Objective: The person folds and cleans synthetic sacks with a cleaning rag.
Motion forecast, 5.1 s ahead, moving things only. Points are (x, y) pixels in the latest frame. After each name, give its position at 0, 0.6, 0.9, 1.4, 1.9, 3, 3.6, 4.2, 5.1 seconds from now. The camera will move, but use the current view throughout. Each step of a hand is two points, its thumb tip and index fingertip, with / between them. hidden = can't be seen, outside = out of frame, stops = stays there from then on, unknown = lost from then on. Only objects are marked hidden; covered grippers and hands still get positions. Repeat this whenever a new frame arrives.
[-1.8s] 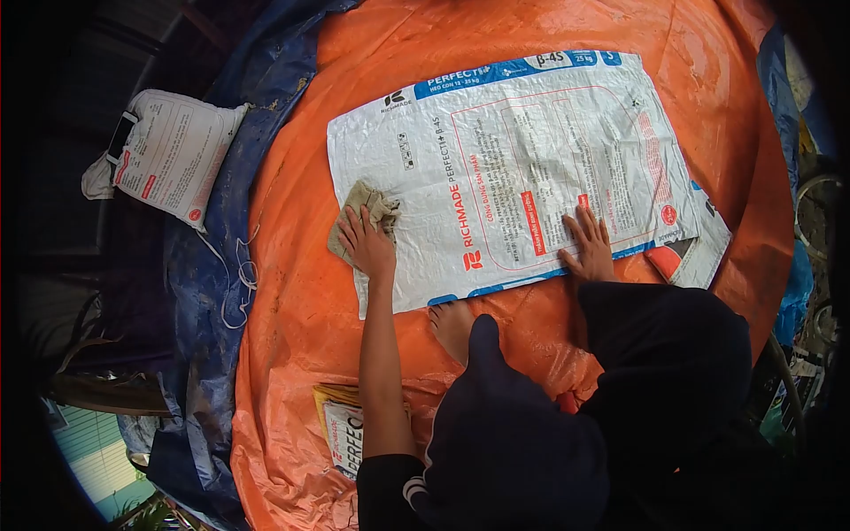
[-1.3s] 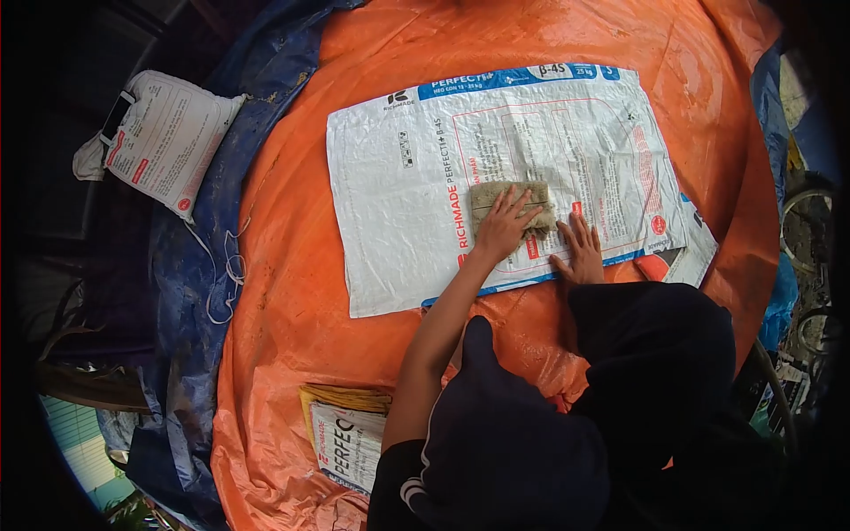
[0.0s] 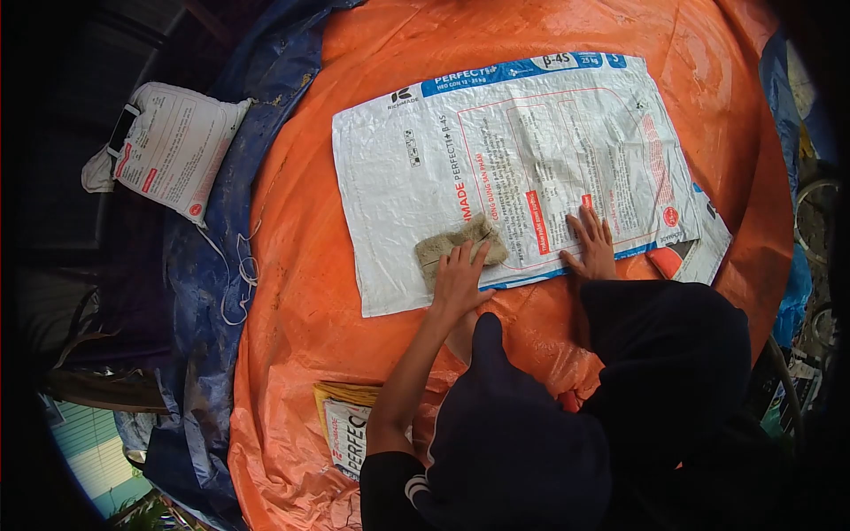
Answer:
olive-beige cleaning rag: (460, 251) (484, 270) (510, 205) (515, 211) (456, 200) (462, 191) (428, 218) (457, 172) (497, 184)
left hand: (491, 290)/(486, 243) (498, 280)/(503, 266) (515, 216)/(505, 203) (509, 208)/(488, 186) (447, 189)/(419, 173) (483, 184)/(462, 160) (448, 213)/(436, 189) (477, 166)/(466, 140) (523, 189)/(525, 165)
right hand: (563, 254)/(571, 216) (585, 228)/(589, 215) (572, 211)/(579, 205) (574, 212)/(579, 205) unknown

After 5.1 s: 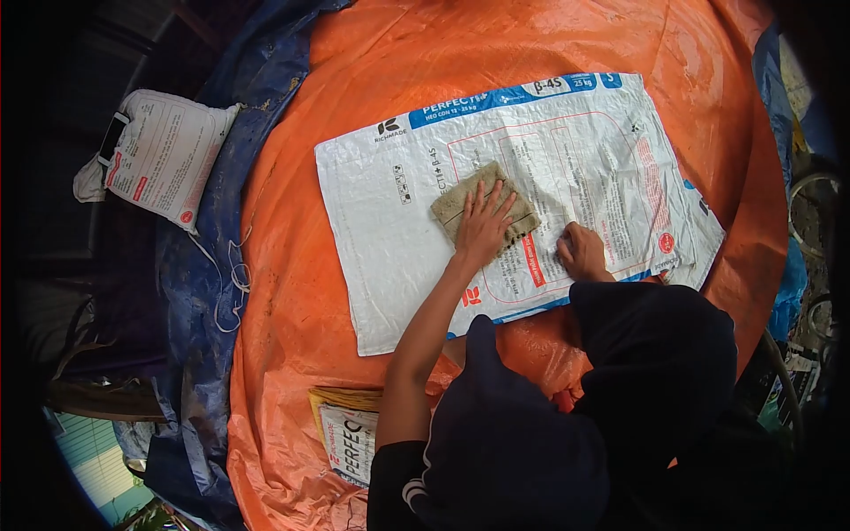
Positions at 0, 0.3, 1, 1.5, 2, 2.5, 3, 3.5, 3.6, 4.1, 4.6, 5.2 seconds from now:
olive-beige cleaning rag: (485, 212) (478, 182) (361, 195) (411, 171) (465, 148) (362, 160) (472, 171) (429, 139) (393, 151) (363, 185) (504, 179) (350, 200)
left hand: (511, 218)/(514, 193) (502, 187)/(504, 162) (376, 182)/(363, 164) unknown

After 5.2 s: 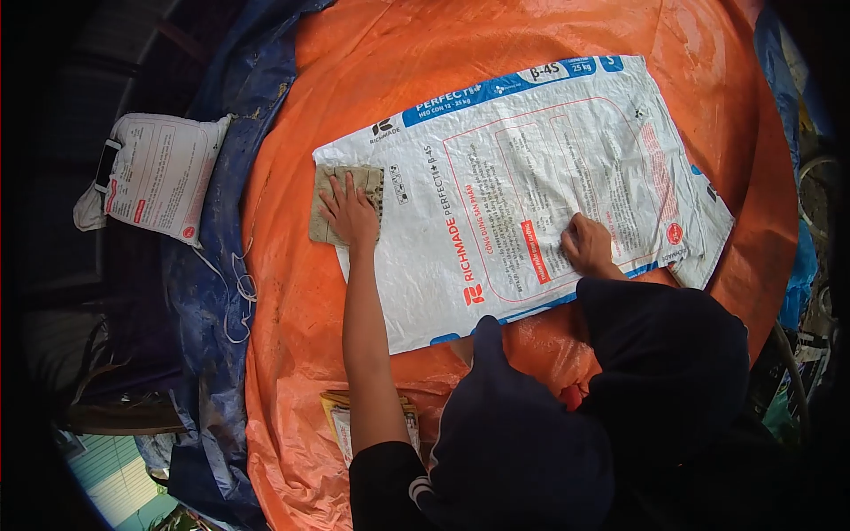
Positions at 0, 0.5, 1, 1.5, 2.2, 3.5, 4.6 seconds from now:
olive-beige cleaning rag: (347, 204) (350, 213) (353, 222) (449, 205) (467, 182) (468, 199) (493, 224)

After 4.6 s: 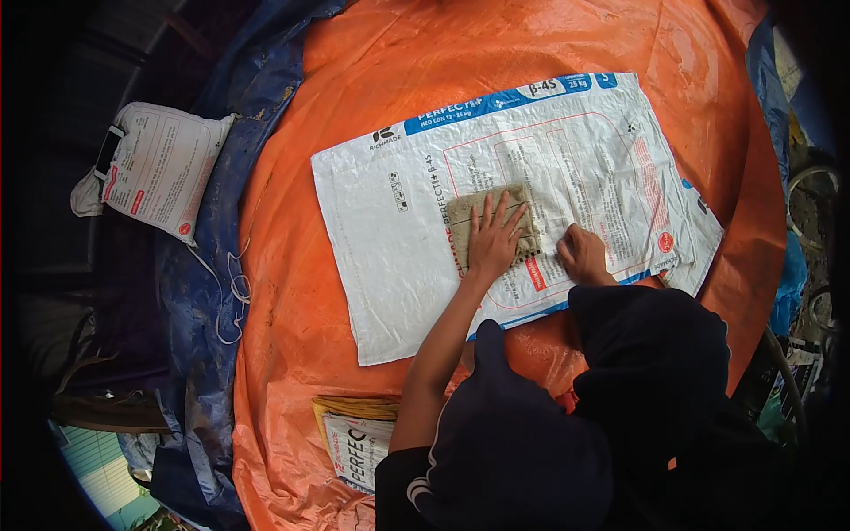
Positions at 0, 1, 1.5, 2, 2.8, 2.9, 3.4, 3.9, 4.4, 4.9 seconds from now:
olive-beige cleaning rag: (491, 230) (505, 246) (365, 268) (506, 264) (385, 284) (422, 277) (450, 259) (393, 279) (475, 285) (377, 313)
left hand: (522, 231)/(525, 205) (537, 255)/(537, 223) (385, 258)/(372, 240) (540, 269)/(540, 241) (406, 273)/(395, 254) (444, 272)/(437, 248) (473, 258)/(469, 231) (410, 269)/(402, 253) (503, 287)/(499, 260) (393, 305)/(385, 288)

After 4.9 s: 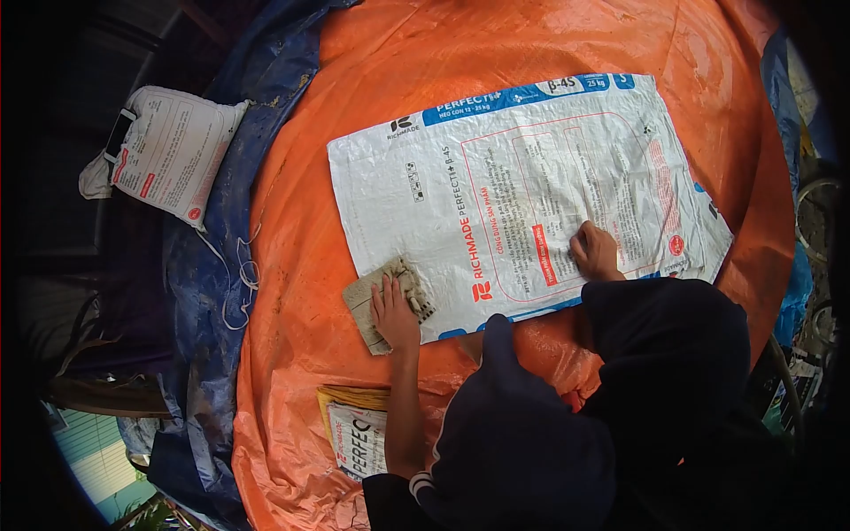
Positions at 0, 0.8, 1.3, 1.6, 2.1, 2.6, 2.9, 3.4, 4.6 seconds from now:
olive-beige cleaning rag: (388, 303) (488, 292) (407, 302) (409, 301) (409, 300) (409, 300) (409, 300) (409, 300) hidden
left hand: (405, 295)/(397, 278) (497, 316)/(499, 302) (414, 322)/(412, 312) stops

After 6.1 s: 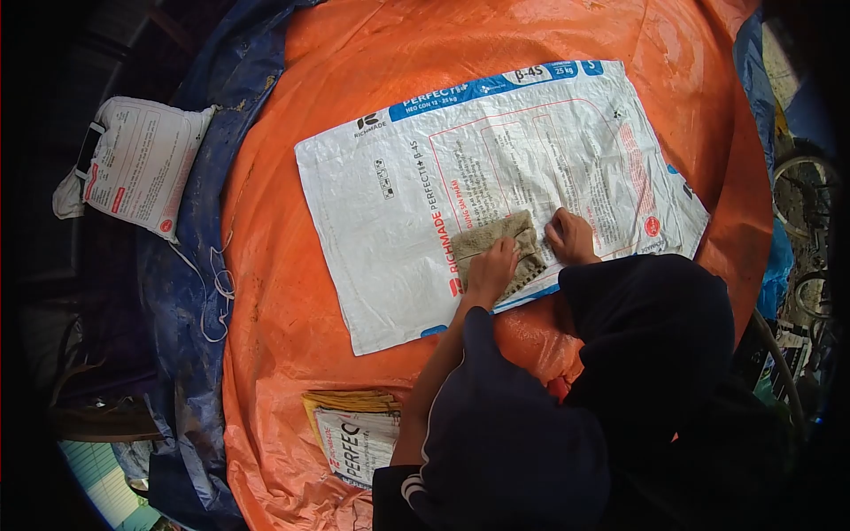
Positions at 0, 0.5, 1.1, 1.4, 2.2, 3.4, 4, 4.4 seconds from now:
olive-beige cleaning rag: (497, 252) (358, 266) (507, 218) (391, 219) (499, 185) (478, 151) (362, 190) (493, 147)
left hand: (518, 253)/(508, 245) (362, 252)/(353, 261) (531, 221)/(522, 214) (398, 203)/(385, 208) (518, 184)/(506, 178) (499, 141)/(489, 140) (371, 168)/(361, 173) (520, 140)/(512, 136)

